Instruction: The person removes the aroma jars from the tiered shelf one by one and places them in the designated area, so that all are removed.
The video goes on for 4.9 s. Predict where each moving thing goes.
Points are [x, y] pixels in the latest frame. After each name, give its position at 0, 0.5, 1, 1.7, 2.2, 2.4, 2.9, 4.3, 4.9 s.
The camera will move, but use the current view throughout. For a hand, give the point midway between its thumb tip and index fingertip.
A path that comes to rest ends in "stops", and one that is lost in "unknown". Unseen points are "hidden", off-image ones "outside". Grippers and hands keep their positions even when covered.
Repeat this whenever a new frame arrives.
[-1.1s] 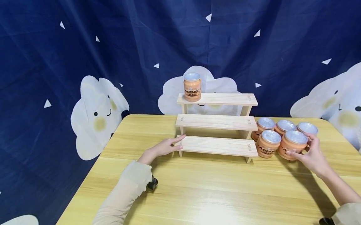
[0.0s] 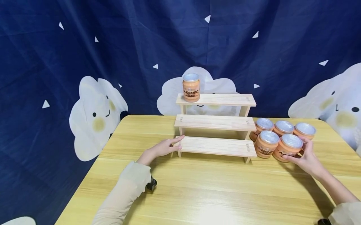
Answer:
orange aroma jar: [191, 88] [191, 88] [191, 88] [191, 88] [191, 88] [191, 88] [191, 87] [197, 90] [227, 98]
right hand: [293, 146] [311, 142] [294, 119] [233, 98] [211, 90] [206, 87] [196, 84] [198, 84] [229, 93]

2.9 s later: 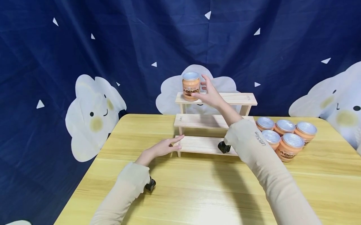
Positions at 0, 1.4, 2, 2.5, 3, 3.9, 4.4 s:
orange aroma jar: [191, 86] [197, 88] [227, 97] [261, 108] [293, 117] [322, 143] [312, 151]
right hand: [196, 83] [198, 83] [230, 92] [266, 103] [300, 112] [330, 138] [314, 146]

